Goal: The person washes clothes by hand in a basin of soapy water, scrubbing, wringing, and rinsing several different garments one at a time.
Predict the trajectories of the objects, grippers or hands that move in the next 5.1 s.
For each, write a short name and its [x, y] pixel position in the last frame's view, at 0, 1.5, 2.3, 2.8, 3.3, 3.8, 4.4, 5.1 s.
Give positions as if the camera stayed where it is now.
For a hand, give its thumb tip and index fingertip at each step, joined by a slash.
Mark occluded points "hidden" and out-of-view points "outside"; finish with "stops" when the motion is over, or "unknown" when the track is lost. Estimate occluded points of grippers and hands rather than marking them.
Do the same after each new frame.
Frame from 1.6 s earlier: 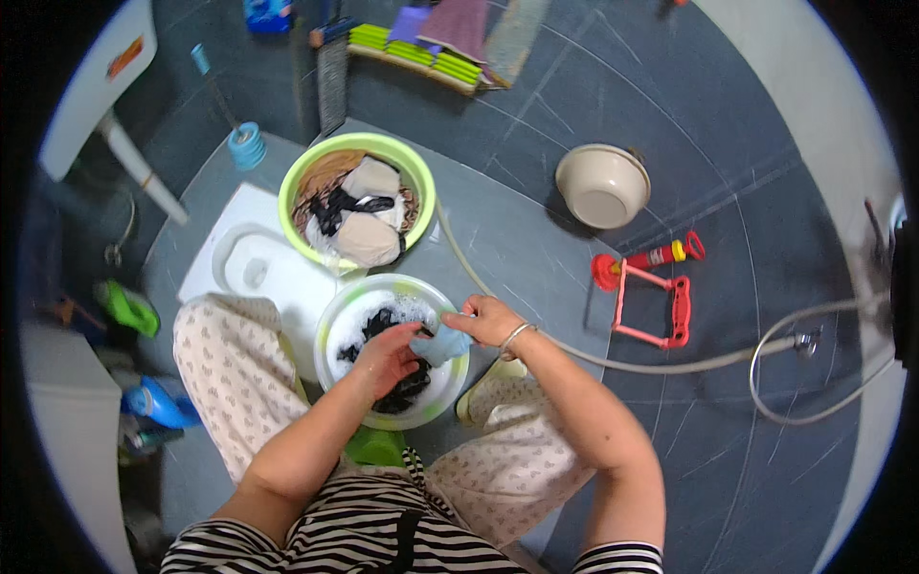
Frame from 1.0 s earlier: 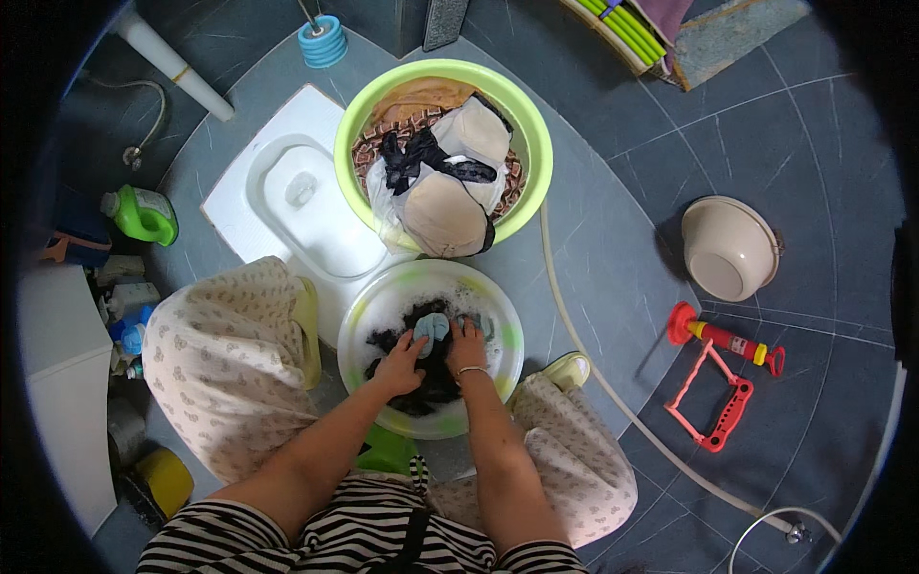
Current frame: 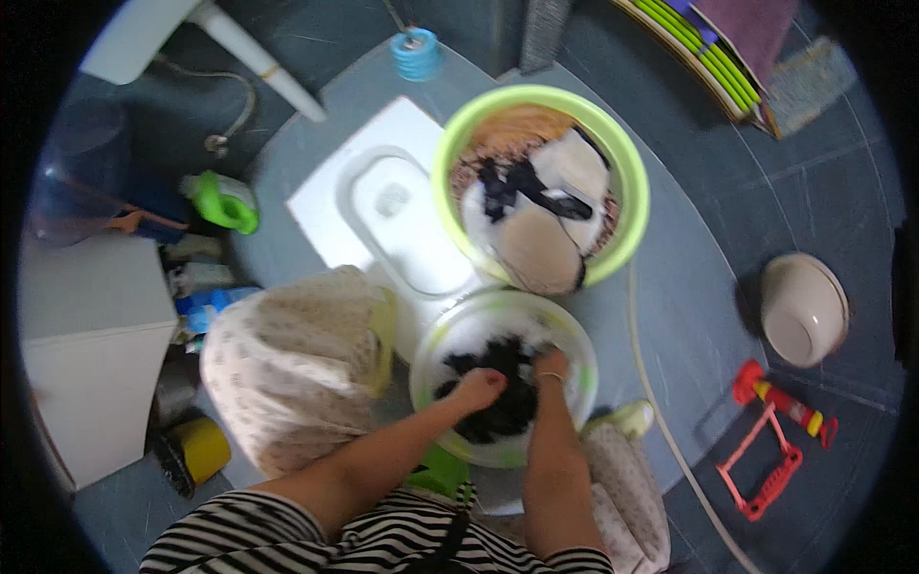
light blue sock: [537, 354] [527, 409] [505, 354] [506, 356] [516, 399] [539, 421] [541, 399] [537, 419]
left hand: [504, 385]/[502, 383] [522, 393]/[531, 405] [496, 360]/[500, 366] [503, 351]/[517, 370] [526, 370]/[528, 393] [535, 375]/[535, 394] [512, 371]/[509, 354] [531, 430]/[537, 425]
right hand: [531, 355]/[545, 350] [537, 398]/[542, 395] [511, 347]/[509, 338] [501, 373]/[512, 361] [490, 417]/[496, 421] [575, 401]/[561, 390] [554, 432]/[574, 403] [571, 429]/[588, 413]

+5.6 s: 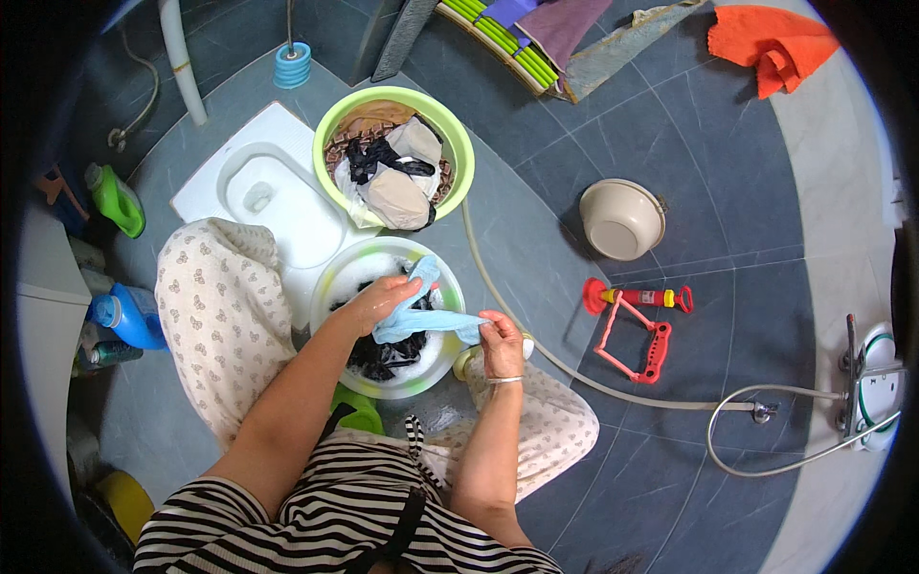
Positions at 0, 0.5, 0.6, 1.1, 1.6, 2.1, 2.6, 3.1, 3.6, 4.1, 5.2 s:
light blue sock: [419, 319] [427, 329] [424, 329] [429, 311] [410, 352] [415, 310] [398, 310] [343, 303] [372, 298] [402, 301] [385, 311]
left hand: [421, 285]/[431, 293] [434, 323]/[434, 328] [428, 327]/[427, 331] [397, 307]/[389, 290] [365, 374]/[370, 348] [405, 320]/[414, 344] [405, 304]/[410, 314] [328, 304]/[341, 307] [363, 293]/[372, 301] [398, 289]/[404, 301] [398, 291]/[404, 307]
right hand: [481, 325]/[483, 314] [454, 330]/[458, 303] [449, 327]/[450, 309] [460, 324]/[460, 325] [395, 375]/[397, 373] [399, 336]/[407, 324] [409, 308]/[413, 313] [353, 290]/[352, 287] [382, 294]/[379, 293] [410, 305]/[411, 304] [379, 332]/[382, 334]

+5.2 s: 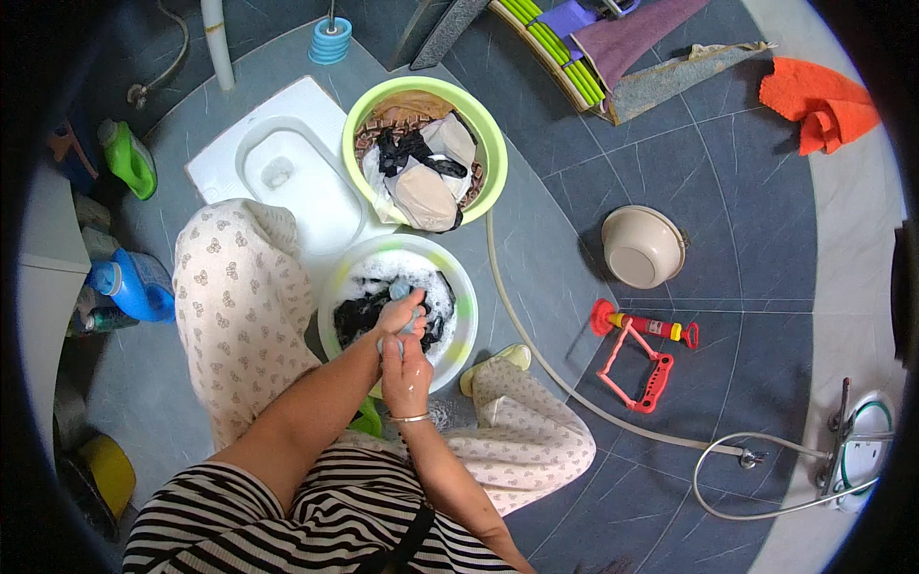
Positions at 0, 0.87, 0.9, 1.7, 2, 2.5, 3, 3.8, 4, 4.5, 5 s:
light blue sock: [404, 313] [383, 277] [378, 278] [417, 303] [409, 325] [426, 326] [438, 326] [456, 326] [465, 329] [468, 312] [497, 345]
left hand: [417, 292]/[421, 309] [379, 273]/[368, 274] [375, 275]/[367, 277] [412, 300]/[414, 312] [419, 293]/[422, 304] [430, 308]/[433, 312] [431, 297]/[436, 307] [443, 316]/[448, 326] [450, 308]/[449, 318] [448, 280]/[445, 267] [474, 334]/[482, 323]
right hand: [397, 337]/[399, 338] [402, 284]/[404, 278] [396, 289]/[396, 283] [412, 307]/[412, 311] [428, 299]/[425, 313] [445, 295]/[447, 292] [429, 305]/[432, 291] [466, 306]/[454, 324] [471, 305]/[462, 313] [489, 343]/[498, 331] [502, 350]/[514, 337]

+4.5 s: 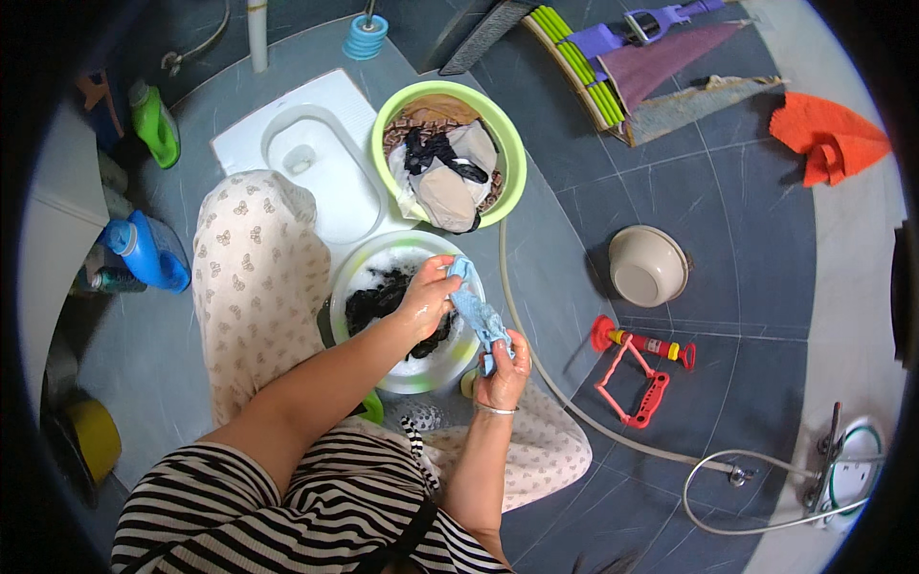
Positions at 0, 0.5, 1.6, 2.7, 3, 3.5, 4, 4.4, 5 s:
light blue sock: [478, 310] [504, 343] [469, 351] [443, 343] [420, 293] [367, 292] [403, 302] [426, 322] [437, 320]
left hand: [462, 278]/[459, 265] [483, 331]/[491, 321] [471, 337]/[483, 314] [434, 329]/[442, 316] [413, 283]/[414, 264] [389, 311]/[394, 294] [400, 271]/[414, 292] [423, 280]/[430, 298] [438, 284]/[439, 304]
right hand: [496, 341]/[506, 331] [508, 349]/[520, 337] [486, 376]/[488, 358] [450, 338]/[454, 325] [430, 297]/[433, 289] [409, 291]/[413, 290] [410, 307]/[417, 288] [442, 298]/[441, 303] [461, 309]/[464, 306]

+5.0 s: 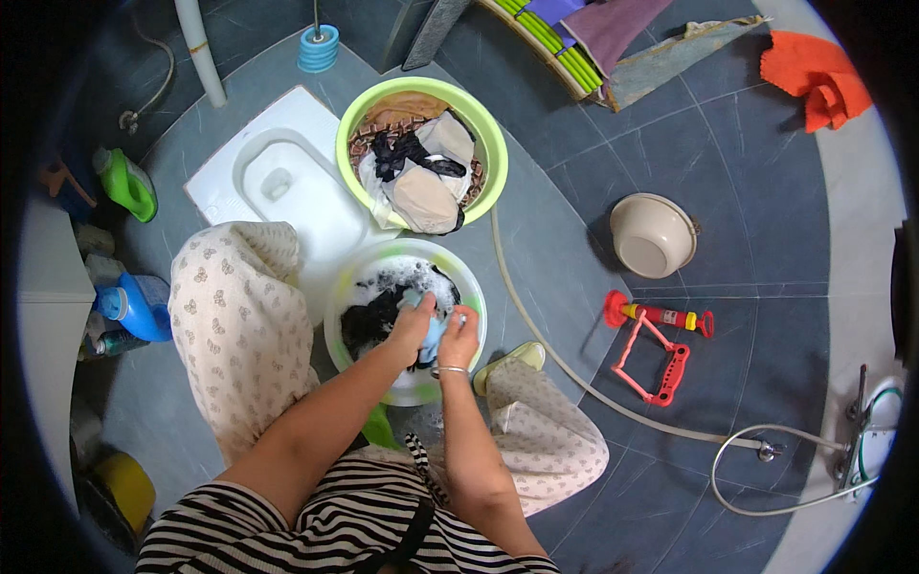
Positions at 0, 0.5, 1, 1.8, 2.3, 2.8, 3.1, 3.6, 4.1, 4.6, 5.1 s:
light blue sock: [432, 330] [410, 299] [413, 298] [398, 303] [420, 299] [415, 323] [423, 323] [441, 305] [412, 315] [389, 351] [427, 348]
left hand: [427, 293]/[432, 312] [413, 314]/[403, 315] [404, 295]/[417, 317] [397, 277]/[409, 295] [409, 289]/[421, 306] [411, 292]/[418, 308] [419, 309]/[427, 320] [414, 301]/[407, 304] [411, 299]/[418, 315] stops
right hand: [455, 315]/[458, 311] [428, 323]/[430, 315] [405, 319]/[410, 314] [401, 316]/[410, 314] [421, 318]/[426, 321] [398, 347]/[404, 346] [431, 313]/[425, 327] [436, 319]/[438, 312] [406, 316]/[414, 305] [419, 323]/[415, 323] [421, 324]/[424, 323]

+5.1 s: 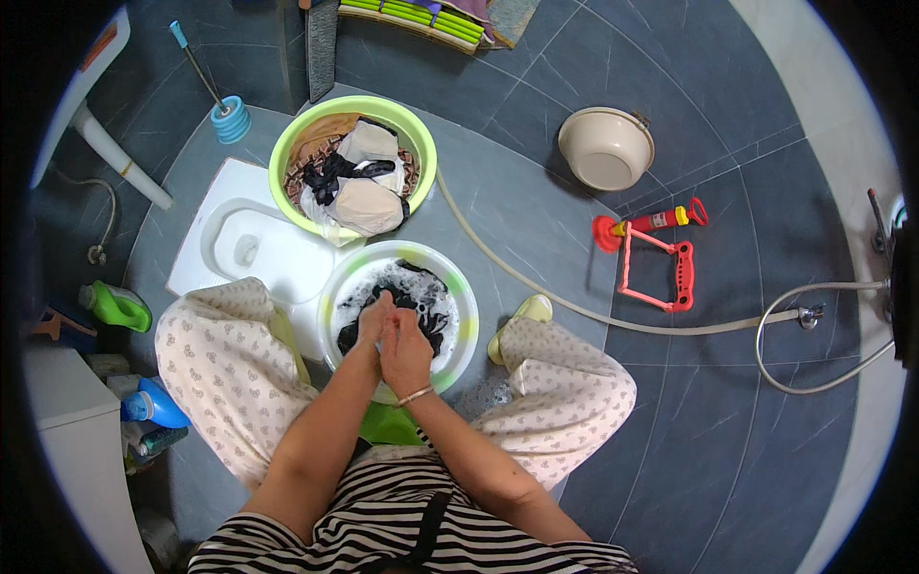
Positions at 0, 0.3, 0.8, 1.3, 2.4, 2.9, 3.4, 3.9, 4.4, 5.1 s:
light blue sock: [422, 336] [442, 328] [427, 357] [398, 345] [409, 317] [407, 333] [434, 316] [501, 287] [432, 292] [433, 298]
left hand: [393, 295]/[402, 307] [411, 288]/[416, 309] [420, 355]/[411, 350] [399, 344]/[382, 327] [403, 295]/[412, 311] [401, 298]/[408, 310] [404, 278]/[418, 289] [391, 276]/[420, 283] [426, 288]/[444, 284] [409, 281]/[430, 279]
right hand: [400, 314]/[404, 312] [470, 295]/[470, 298] [437, 358]/[438, 353] [417, 356]/[420, 358] [390, 340]/[396, 344] [393, 327]/[399, 322] [459, 285]/[449, 290] [525, 272]/[505, 264] [445, 351]/[436, 332] [454, 329]/[457, 299]

